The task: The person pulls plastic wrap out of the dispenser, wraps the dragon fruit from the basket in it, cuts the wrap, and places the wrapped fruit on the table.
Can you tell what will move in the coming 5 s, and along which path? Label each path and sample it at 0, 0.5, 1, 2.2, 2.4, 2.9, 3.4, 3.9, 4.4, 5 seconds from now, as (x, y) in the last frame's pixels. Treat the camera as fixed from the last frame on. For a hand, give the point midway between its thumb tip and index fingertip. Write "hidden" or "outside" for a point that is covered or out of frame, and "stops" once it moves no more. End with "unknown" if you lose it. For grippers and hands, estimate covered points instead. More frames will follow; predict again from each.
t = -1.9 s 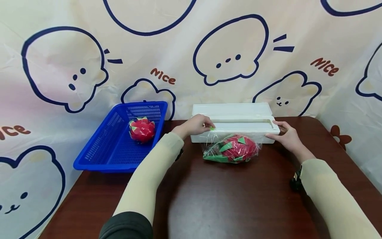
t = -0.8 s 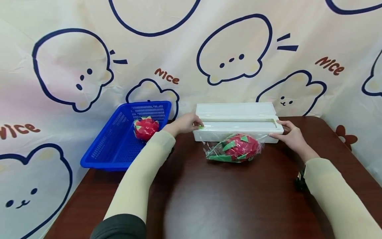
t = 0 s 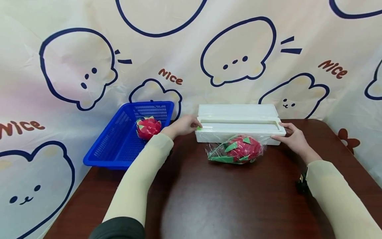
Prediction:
left hand: (195, 128) (195, 129) (193, 127) (205, 131) (204, 132) (205, 132) (204, 133) (205, 135) (210, 130) (229, 140)
right hand: (272, 128) (272, 128) (273, 128) (263, 132) (263, 132) (262, 135) (263, 136) (263, 136) (259, 131) (246, 135)

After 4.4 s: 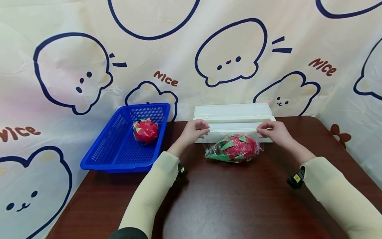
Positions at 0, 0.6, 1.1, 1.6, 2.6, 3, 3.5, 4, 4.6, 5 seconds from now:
clear plastic wrap sheet: (234, 144) (236, 145) (234, 145) (236, 147) (238, 150) (236, 150) (235, 154) (233, 153) stops
left hand: (206, 130) (225, 139) (217, 133) (223, 142) (228, 151) (226, 151) (225, 150) (221, 144) (221, 153) (208, 156)
right hand: (253, 130) (241, 134) (248, 133) (244, 137) (254, 146) (252, 150) (253, 147) (242, 143) (234, 148) (234, 148)

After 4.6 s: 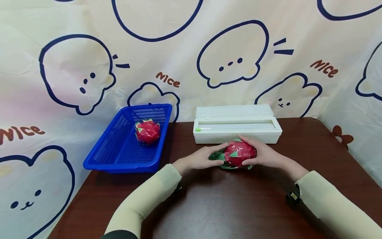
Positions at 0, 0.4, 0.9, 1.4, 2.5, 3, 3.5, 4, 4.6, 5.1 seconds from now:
red dragon fruit with green tip: (236, 154) (235, 154) (235, 154) (234, 154) (236, 154) (259, 151) (293, 151) (313, 153) (321, 148) (321, 147)
clear plastic wrap sheet: (235, 154) (233, 154) (233, 154) (232, 154) (234, 154) (257, 151) (291, 151) (311, 153) (319, 148) (319, 147)
left hand: (222, 153) (210, 157) (207, 158) (204, 154) (199, 149) stops
right hand: (236, 149) (236, 149) (235, 149) (234, 150) (237, 150) (262, 146) (296, 145) (317, 148) (326, 142) (326, 143)

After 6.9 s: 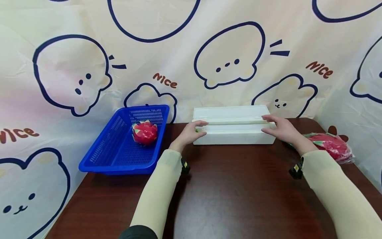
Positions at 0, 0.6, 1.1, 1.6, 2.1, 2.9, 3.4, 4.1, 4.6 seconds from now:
clear plastic wrap sheet: (234, 125) (233, 124) (232, 124) (232, 124) (233, 124) (233, 121) (234, 117) (234, 114) (234, 112)
left hand: (204, 128) (203, 127) (205, 126) (204, 124) (204, 127) (203, 117) (201, 111) (200, 103) (197, 103)
right hand: (258, 123) (253, 123) (253, 123) (254, 119) (255, 119) (256, 114) (259, 107) (263, 98) (264, 94)

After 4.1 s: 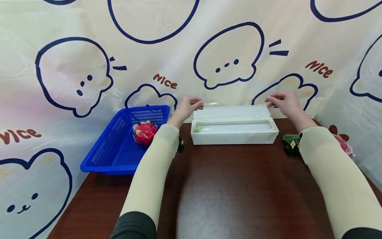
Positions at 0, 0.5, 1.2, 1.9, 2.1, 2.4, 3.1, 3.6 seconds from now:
clear plastic wrap sheet: (234, 114) (234, 112) (234, 109) (235, 104) (235, 103) (236, 99) (237, 92) (238, 87)
left hand: (200, 104) (197, 103) (197, 94) (195, 84) (195, 80) (194, 74) (194, 62) (193, 53)
right hand: (263, 98) (263, 94) (266, 86) (270, 75) (271, 71) (275, 64) (281, 52) (285, 43)

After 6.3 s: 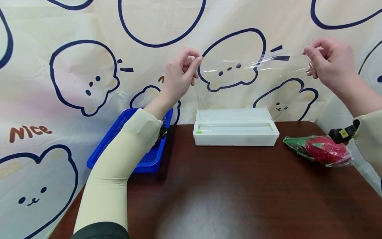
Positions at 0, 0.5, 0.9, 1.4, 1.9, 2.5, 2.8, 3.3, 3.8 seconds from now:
clear plastic wrap sheet: (245, 89) (244, 102) (243, 119) (245, 146) (244, 167) (243, 172) stops
left hand: (197, 59) (195, 86) (196, 106) (202, 143) (203, 179) (205, 201) (204, 202) (202, 203) (200, 209)
right hand: (300, 52) (292, 78) (290, 100) (286, 137) (278, 171) (276, 190) (274, 193) (278, 202) (281, 213)

